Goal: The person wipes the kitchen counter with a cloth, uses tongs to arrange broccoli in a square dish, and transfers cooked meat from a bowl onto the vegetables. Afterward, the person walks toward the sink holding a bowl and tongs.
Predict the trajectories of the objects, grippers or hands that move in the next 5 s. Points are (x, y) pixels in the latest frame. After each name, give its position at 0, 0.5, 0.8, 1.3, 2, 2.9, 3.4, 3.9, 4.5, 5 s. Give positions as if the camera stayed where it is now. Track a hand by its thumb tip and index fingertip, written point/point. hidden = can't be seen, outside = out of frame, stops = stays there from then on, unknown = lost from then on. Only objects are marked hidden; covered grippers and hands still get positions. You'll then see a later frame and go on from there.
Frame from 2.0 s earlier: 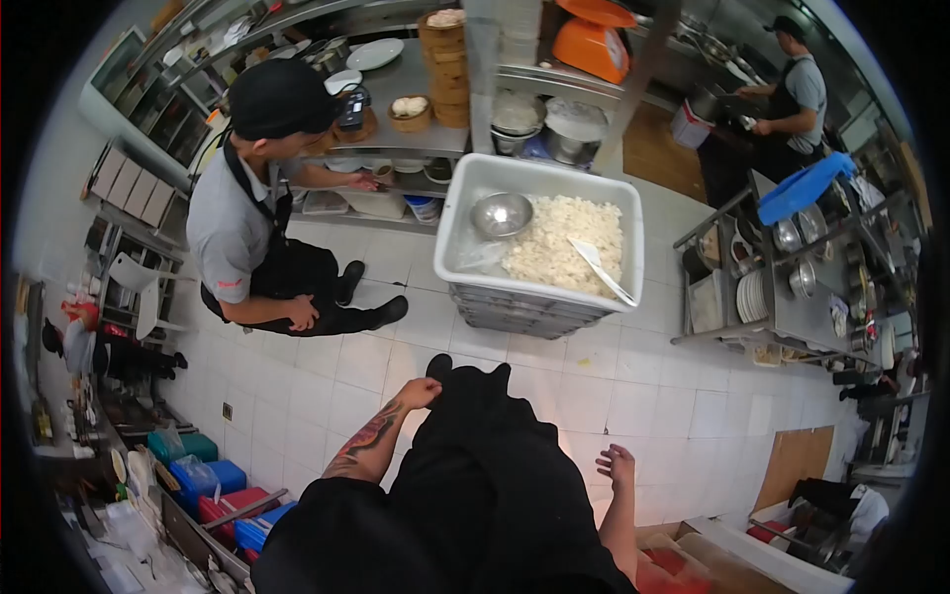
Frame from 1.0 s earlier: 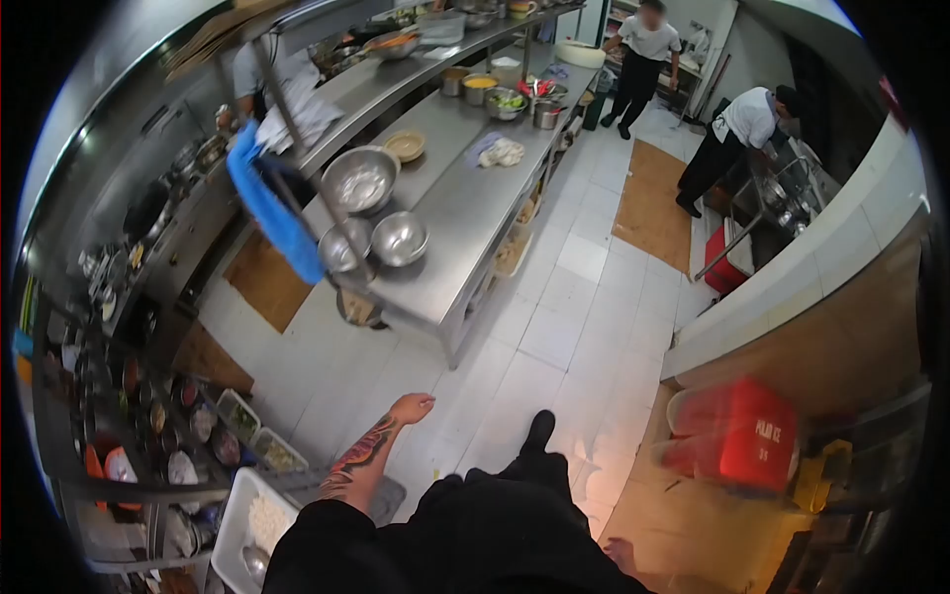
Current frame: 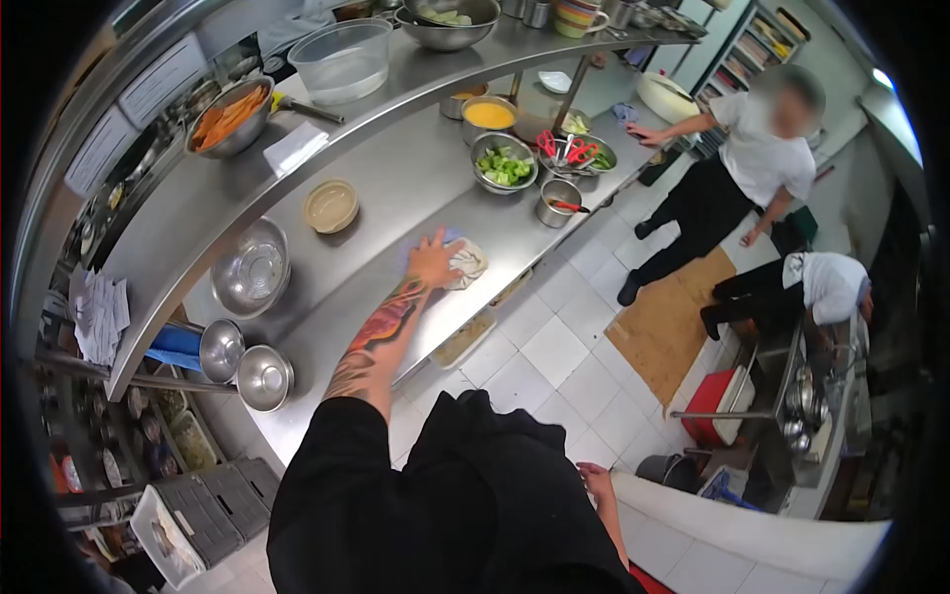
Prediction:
bundle of blue and cream cloths: (450, 261) (466, 233) (444, 260) (351, 296) (355, 336) (355, 336) (355, 336) (355, 336) (374, 362) (416, 276)
small steel bowl: hidden hidden hidden hidden (280, 209) hidden hidden (400, 218) (414, 243) (415, 287)
left hand: (454, 270)/(459, 241) (478, 243)/(476, 221) (444, 272)/(445, 250) (358, 308)/(347, 290) (330, 447)/(303, 433) (347, 291)/(344, 289) (310, 196)/(308, 196) (388, 251)/(392, 247) (392, 249)/(381, 247) (396, 296)/(398, 307)
right hand: (579, 465)/(574, 460) (612, 363)/(612, 362) (581, 269)/(570, 266) (580, 328)/(575, 331) (495, 409)/(498, 404) (553, 437)/(553, 437) (562, 490)/(563, 492) (480, 356)/(475, 349) (383, 371)/(374, 359) (399, 292)/(403, 283)

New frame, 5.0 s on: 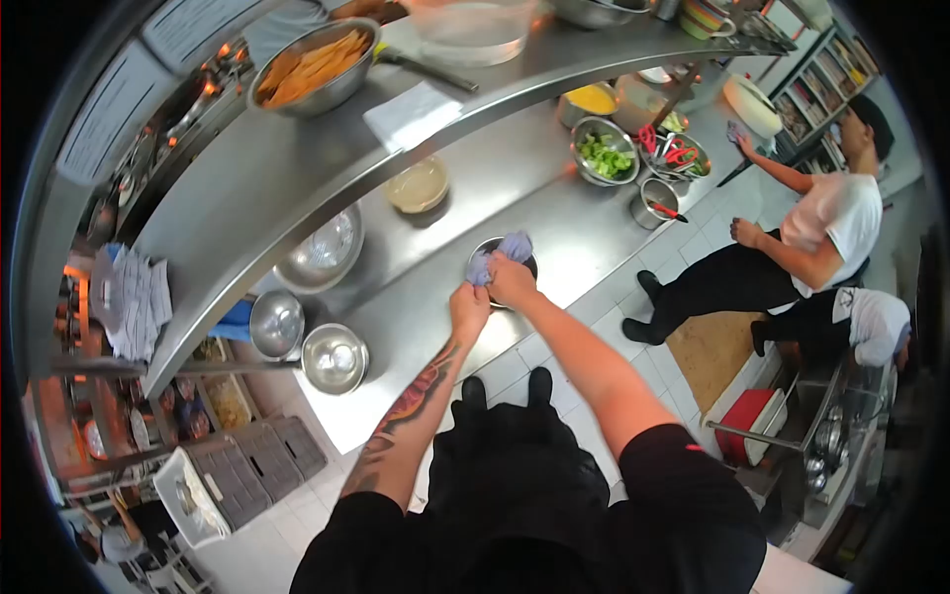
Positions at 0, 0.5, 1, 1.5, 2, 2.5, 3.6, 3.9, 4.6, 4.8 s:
bundle of blue and cream cloths: (499, 257) (483, 238) (465, 249) stops
small steel bowl: (503, 273) (336, 345) (331, 363) stops
white square dish: hidden hidden hidden hidden (635, 298) (589, 234) (591, 212) stops
thin metal tongs: hidden hidden hidden hidden hidden hidden (668, 196) (634, 193) (634, 179) (624, 222)
broccoli floret: hidden hidden hidden hidden hidden hidden hidden hidden (611, 167) (604, 216)
left hand: (482, 280)/(482, 292) (315, 360)/(325, 369) (339, 397)/(317, 399) (425, 467)/(407, 459) (536, 303)/(538, 279) (569, 237)/(554, 229) (632, 216)/(627, 204) (632, 209)/(622, 211) (549, 277)/(534, 279) (558, 265)/(544, 265)
right hand: (485, 277)/(490, 267) (507, 267)/(504, 246) (603, 271)/(594, 275) (591, 268)/(582, 257) (657, 301)/(654, 294) (629, 243)/(626, 238) (673, 195)/(669, 198) (643, 202)/(641, 199) (647, 182)/(640, 178) (636, 223)/(631, 222)

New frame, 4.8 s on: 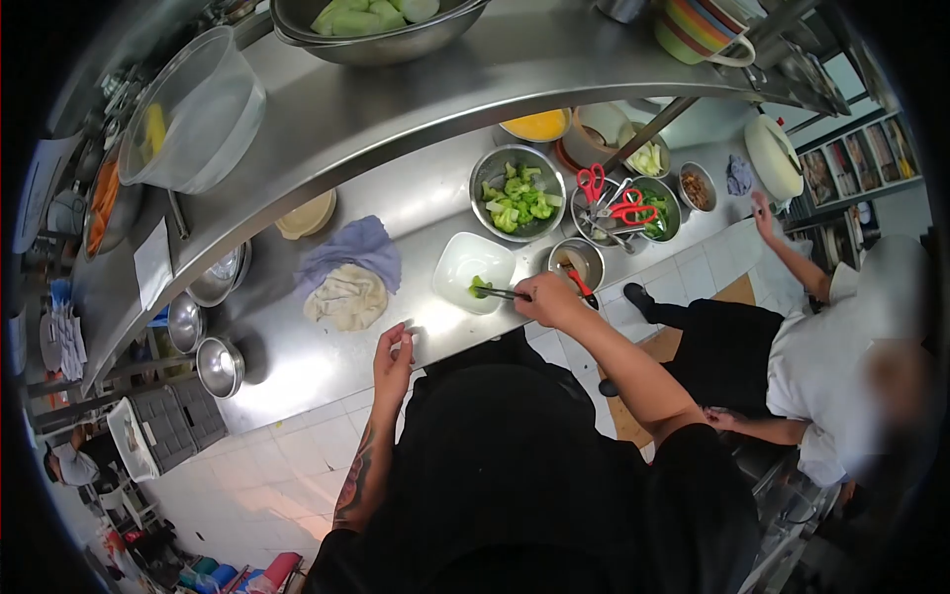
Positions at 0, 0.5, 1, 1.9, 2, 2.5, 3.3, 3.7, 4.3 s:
thin metal tongs: (508, 294) (545, 228) (520, 271) (511, 286) (509, 290) (521, 292) (506, 293) (550, 297) (523, 297)
broccoli floret: hidden hidden (477, 256) (459, 282) stops
left hand: (407, 332)/(403, 322) (398, 336)/(395, 326) (392, 337)/(390, 326) (393, 337)/(391, 327) (397, 336)/(395, 327) (393, 336)/(392, 327) (407, 333)/(401, 322) (408, 331)/(402, 320) (478, 284)/(481, 270)
right hand: (520, 300)/(519, 294) (554, 245)/(558, 237) (541, 279)/(537, 267) (526, 295)/(526, 287) (523, 297)/(522, 290) (539, 304)/(537, 292) (520, 301)/(520, 297) (567, 312)/(563, 304) (532, 309)/(535, 304)

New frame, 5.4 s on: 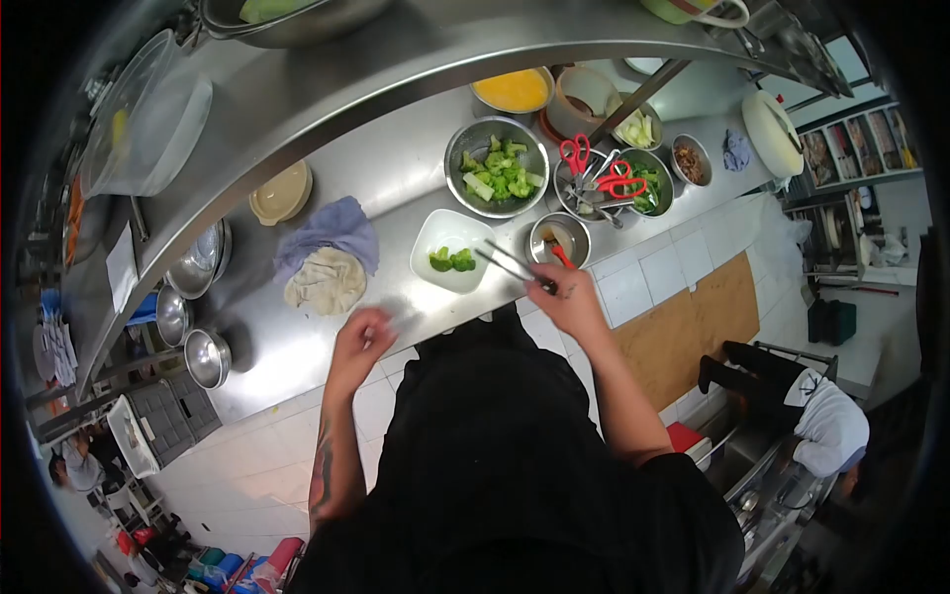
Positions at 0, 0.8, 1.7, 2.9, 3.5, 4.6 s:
thin metal tongs: (515, 266) (510, 243) (525, 210) (473, 268) (481, 245) (534, 188)
broccoli floret: hidden (470, 227) (435, 240) stops
left hand: (392, 329)/(386, 326) (342, 359)/(346, 359) (336, 278)/(330, 262) stops
right hand: (530, 282)/(532, 266) (531, 254)/(526, 251) (536, 215)/(543, 211) (476, 260)/(467, 268) (499, 253)/(505, 244) (543, 197)/(553, 194)

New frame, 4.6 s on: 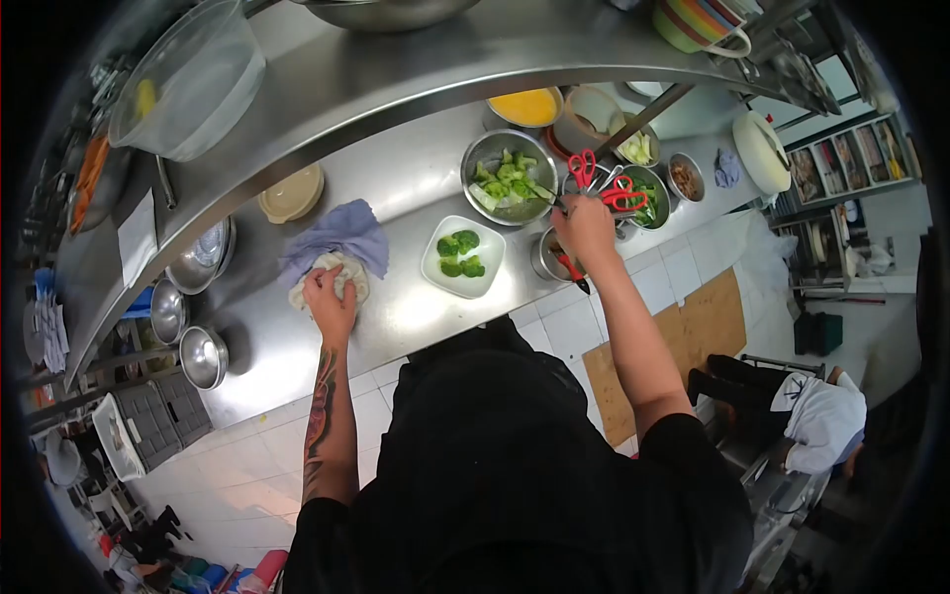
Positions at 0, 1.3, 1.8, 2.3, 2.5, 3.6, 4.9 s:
thin metal tongs: (546, 198) (519, 256) (518, 269) (504, 271) (515, 259) (548, 214) (539, 214)
right hand: (556, 206)/(564, 204) (541, 268)/(534, 269) (523, 282)/(530, 280) (511, 285)/(521, 280) (528, 268)/(535, 266) (557, 222)/(562, 214) (541, 224)/(551, 225)

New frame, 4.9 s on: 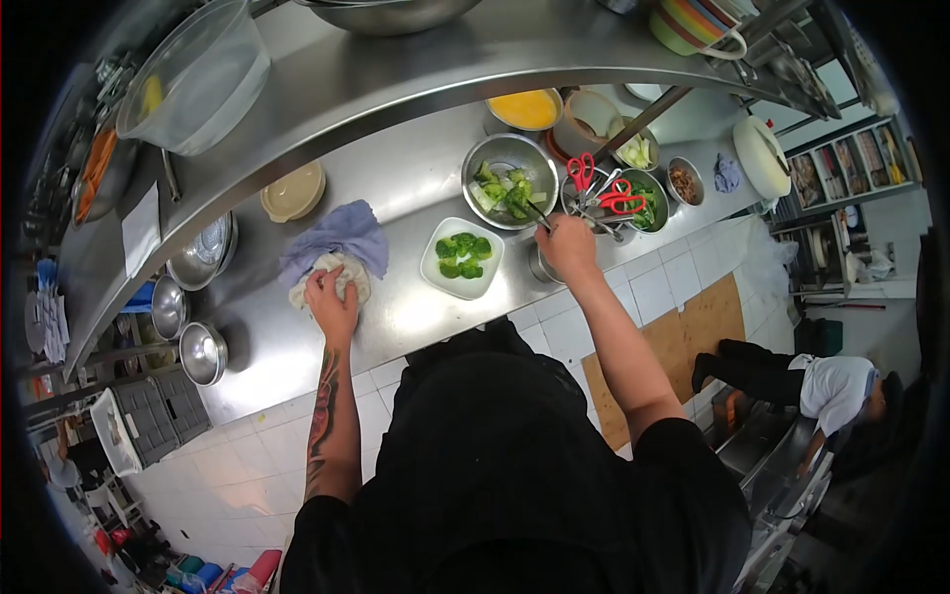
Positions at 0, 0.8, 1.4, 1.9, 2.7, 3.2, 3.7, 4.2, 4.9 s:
thin metal tongs: (537, 217) (484, 270) (525, 208) (532, 218) (545, 202) (501, 290) (488, 305) (504, 268) (522, 230)
broccoli floret: (518, 198) (455, 257) (447, 258) stops
broccoli floret: hidden hidden hidden hidden (524, 186) (460, 270) (443, 283) stops
right hand: (540, 227)/(549, 227) (499, 279)/(495, 278) (530, 221)/(538, 212) (539, 229)/(541, 219) (560, 217)/(567, 206) (517, 291)/(508, 301) (502, 308)/(494, 321) (519, 280)/(522, 279) (530, 243)/(531, 231)

